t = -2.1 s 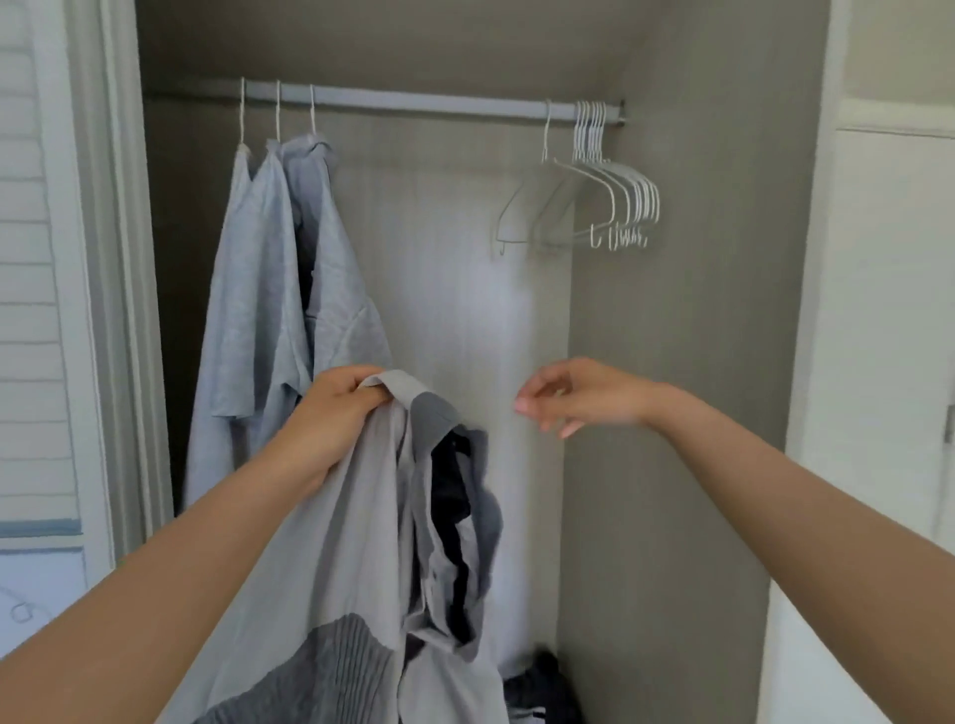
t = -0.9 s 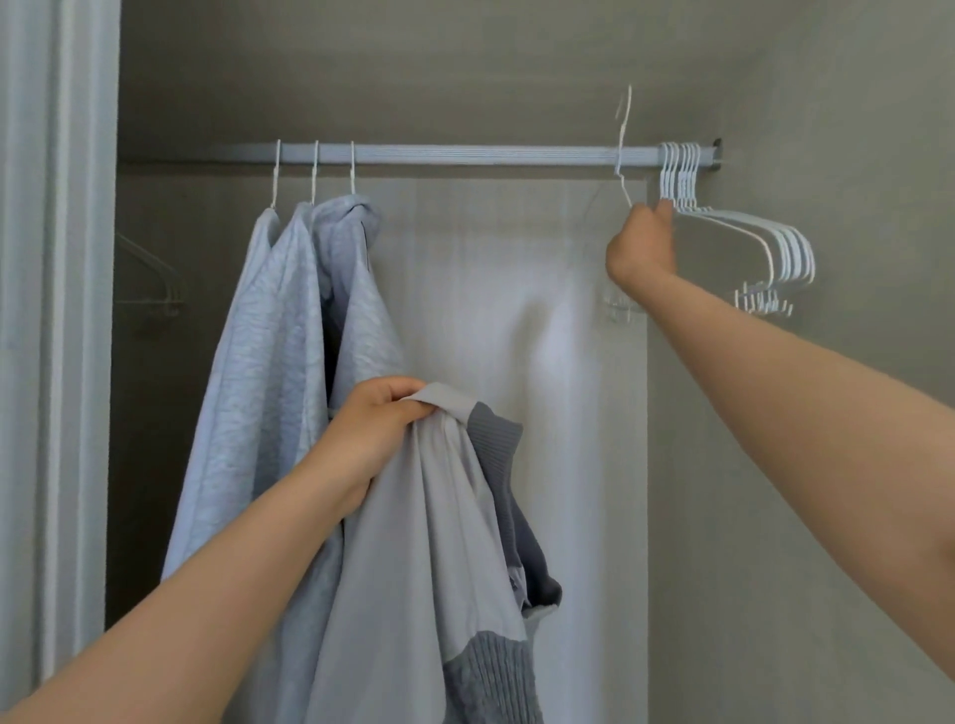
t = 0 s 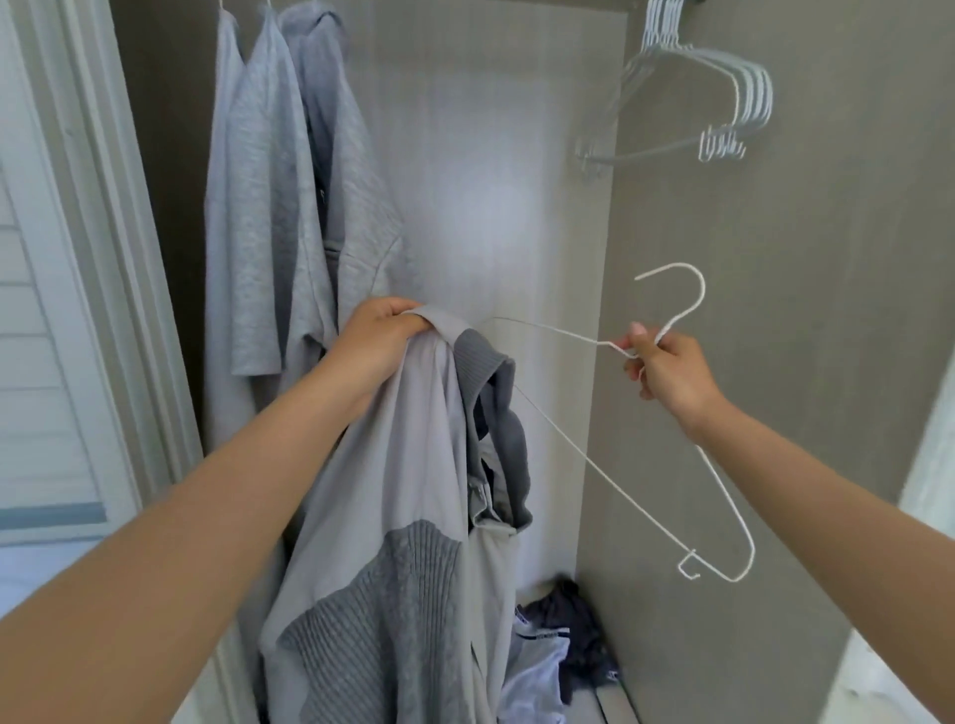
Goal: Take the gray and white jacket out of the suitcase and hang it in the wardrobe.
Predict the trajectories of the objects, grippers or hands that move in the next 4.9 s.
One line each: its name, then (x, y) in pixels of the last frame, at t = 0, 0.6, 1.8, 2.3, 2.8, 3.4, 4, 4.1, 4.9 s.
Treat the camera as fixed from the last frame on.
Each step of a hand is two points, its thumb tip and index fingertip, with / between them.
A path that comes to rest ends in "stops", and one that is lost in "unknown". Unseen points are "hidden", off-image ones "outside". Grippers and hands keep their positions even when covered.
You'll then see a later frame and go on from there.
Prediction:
gray and white jacket: (410, 515) outside outside outside outside outside outside outside outside
white wire hanger: (634, 425) outside outside outside outside outside outside outside outside
left hand: (429, 317)/(448, 319) (434, 485)/(455, 489) outside outside outside outside outside outside outside
right hand: (633, 323)/(616, 348) (844, 620)/(807, 640) outside outside outside outside outside outside outside

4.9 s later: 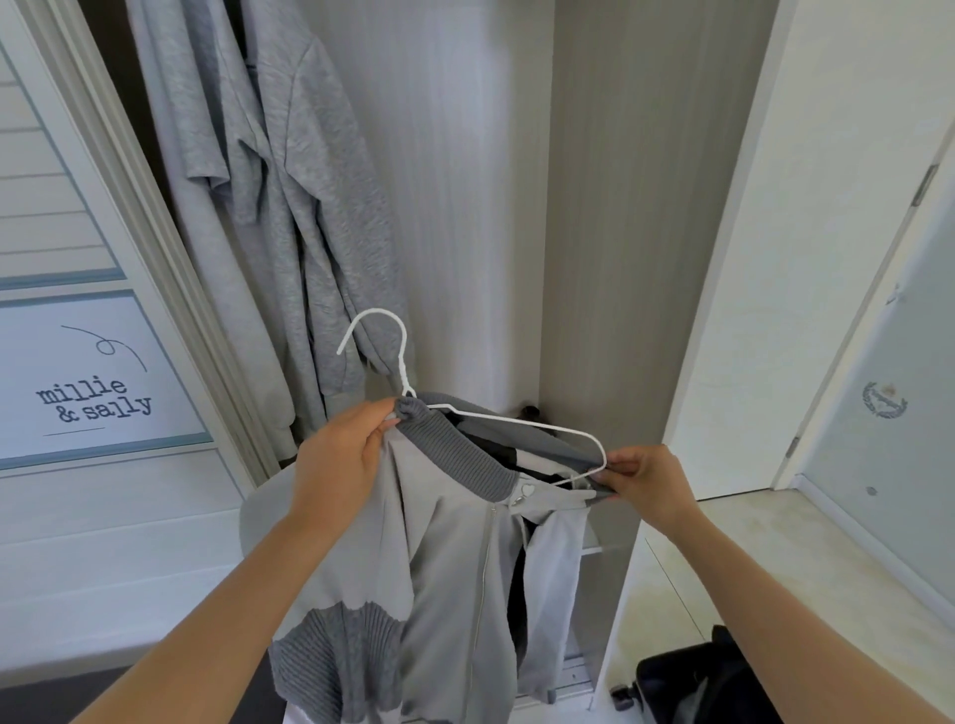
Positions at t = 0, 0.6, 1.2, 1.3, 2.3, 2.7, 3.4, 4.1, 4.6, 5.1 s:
gray and white jacket: (433, 575) (431, 564) (483, 511) (484, 499) (522, 469) (617, 417) (460, 157) (335, 93) (311, 99) (336, 146)
white wire hanger: (448, 425) (406, 378) (470, 305) (479, 291) (521, 242) (583, 177) outside outside outside hidden
left hand: (376, 423)/(399, 407) (362, 408)/(386, 395) (435, 448)/(369, 385) (404, 429)/(364, 392) (380, 287)/(386, 300) (450, 228)/(457, 253) (331, 222)/(329, 174) (289, 97)/(253, 48) (284, 95)/(266, 56) (474, 277)/(489, 271)
right hand: (595, 478)/(592, 472) (505, 426)/(493, 426) (561, 329)/(567, 358) (572, 315)/(566, 337) (637, 263)/(648, 305) (707, 225)/(690, 277) outside/(447, 20) outside outside (519, 252)/(511, 254)

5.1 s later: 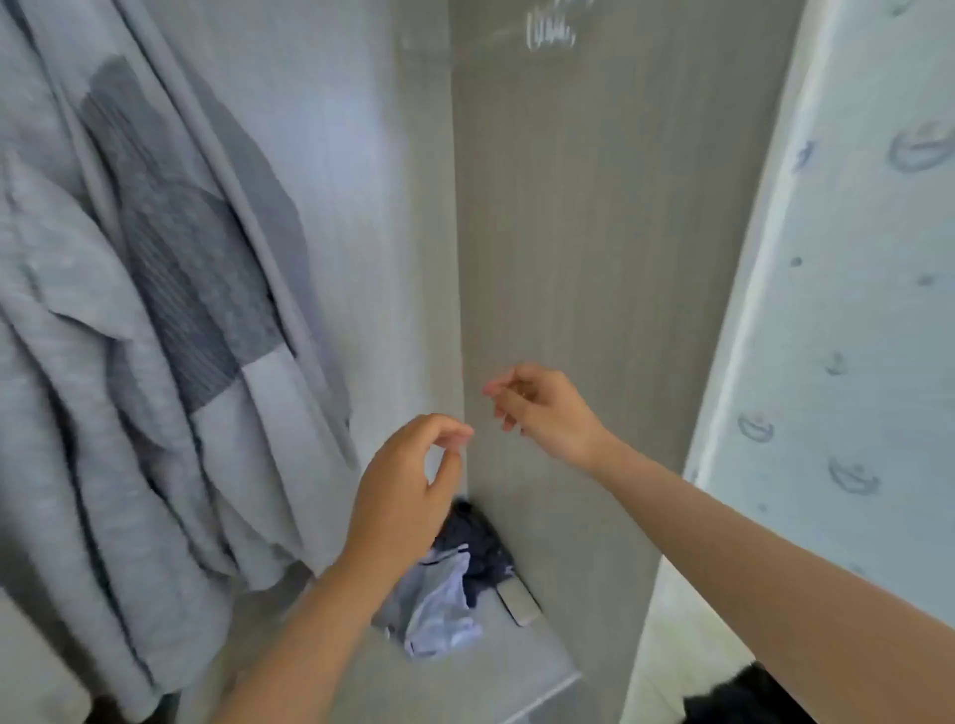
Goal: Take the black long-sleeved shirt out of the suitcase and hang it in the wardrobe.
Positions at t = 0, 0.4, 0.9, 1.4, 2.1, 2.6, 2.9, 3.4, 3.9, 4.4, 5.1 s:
left hand: (453, 448)/(472, 438) outside outside outside outside outside outside outside outside outside outside
right hand: (498, 398)/(488, 400) outside outside outside outside outside outside outside outside outside outside

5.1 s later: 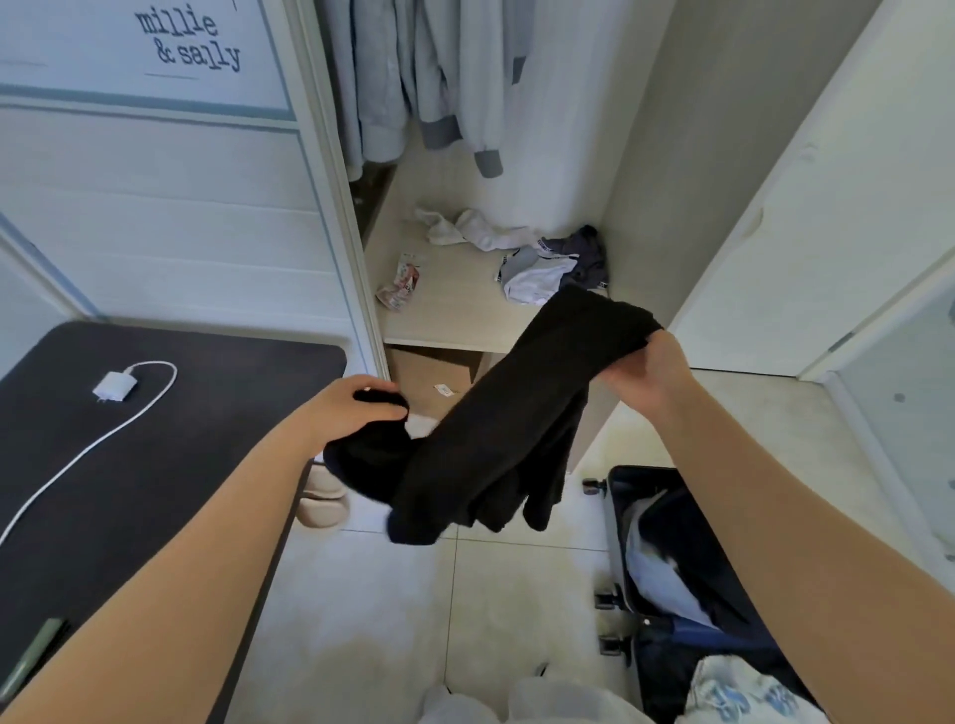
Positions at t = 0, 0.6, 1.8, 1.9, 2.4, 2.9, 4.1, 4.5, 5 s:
black long-sleeved shirt: (500, 418) (551, 350) (511, 355) (509, 356) (539, 338) (601, 336) outside outside outside
left hand: (407, 412)/(404, 394) (491, 422)/(467, 348) (566, 172)/(574, 188) (591, 176)/(589, 201) (537, 356)/(512, 346) (572, 315)/(548, 291) outside outside outside
right hand: (617, 330)/(601, 314) (591, 209)/(580, 217) (550, 276)/(558, 179) (534, 259)/(542, 172) (570, 194)/(555, 180) (713, 108)/(708, 75) outside outside outside

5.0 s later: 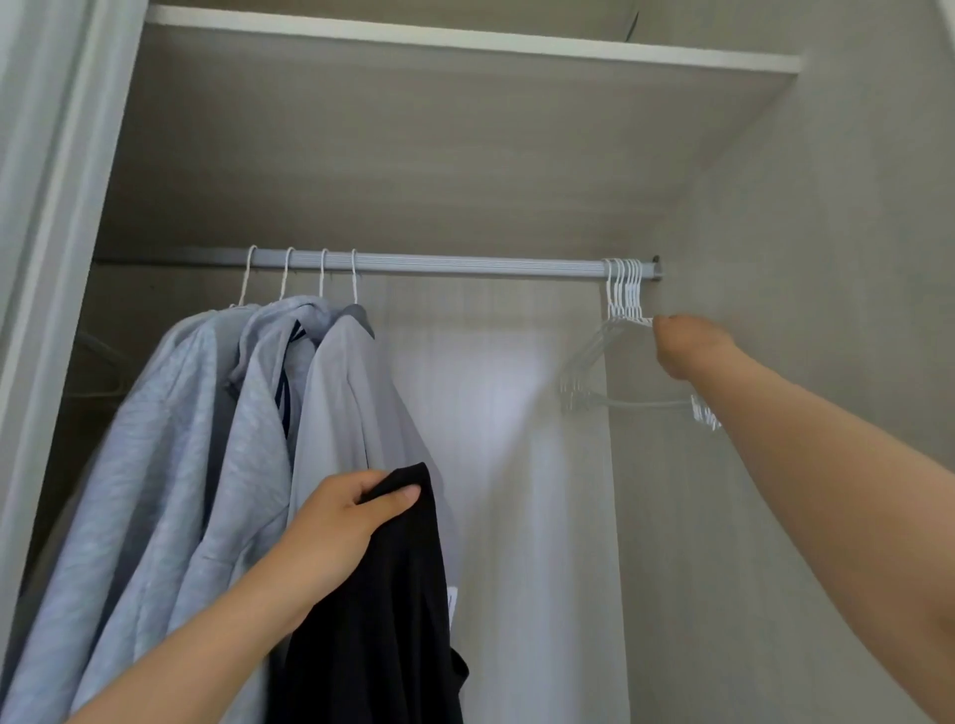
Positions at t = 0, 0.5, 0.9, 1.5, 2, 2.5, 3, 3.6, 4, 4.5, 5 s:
black long-sleeved shirt: (380, 620) (353, 653) outside outside hidden hidden hidden hidden hidden hidden hidden
white wire hanger: (615, 355) (571, 366) (594, 649) outside hidden hidden hidden hidden hidden hidden hidden
left hand: (419, 487)/(431, 493) (393, 501)/(403, 513) (369, 552)/(385, 559) outside outside unknown
right hand: (680, 342)/(669, 333) (614, 364)/(594, 361) (593, 533)/(604, 543) outside unknown

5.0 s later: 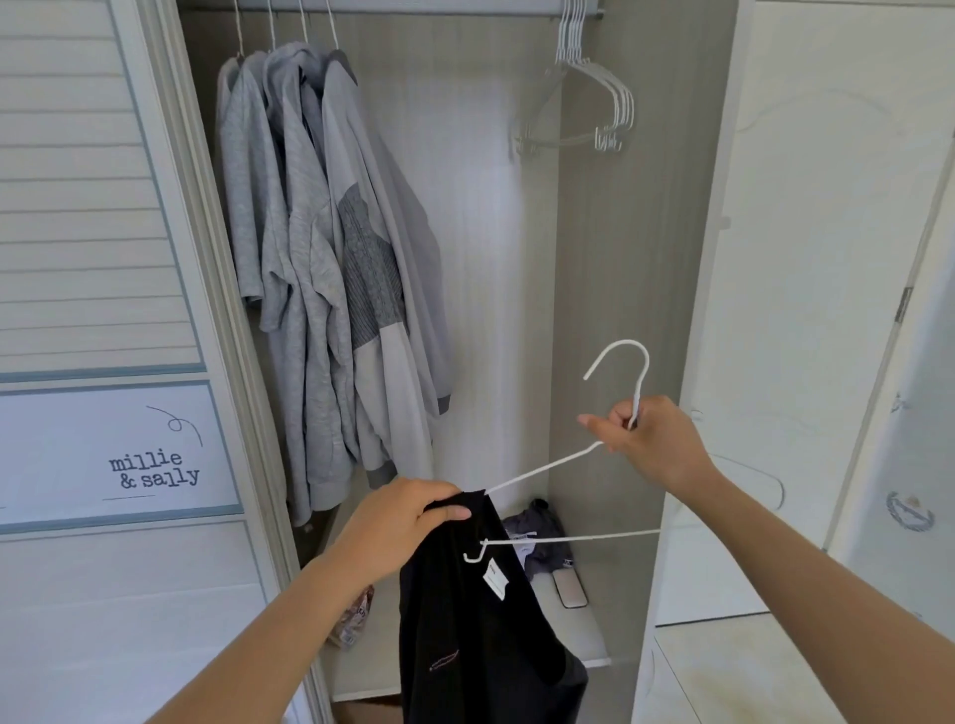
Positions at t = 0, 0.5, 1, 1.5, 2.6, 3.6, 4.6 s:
black long-sleeved shirt: (477, 627) (472, 624) (464, 622) (453, 614) (439, 580) (498, 566) (527, 555)
white wire hanger: (612, 485) (632, 461) (571, 540) (515, 493) (452, 448) (497, 423) (528, 396)
left hand: (472, 507)/(468, 525) (486, 516)/(466, 525) (530, 489)/(507, 508) (480, 454)/(477, 472) (395, 447)/(413, 437) (445, 423)/(469, 422) (449, 408)/(459, 415)
right hand: (585, 413)/(622, 452) (593, 390)/(638, 426) (572, 427)/(561, 474) (555, 555)/(554, 592) (611, 517)/(621, 524) (574, 430)/(596, 459) (594, 387)/(615, 424)

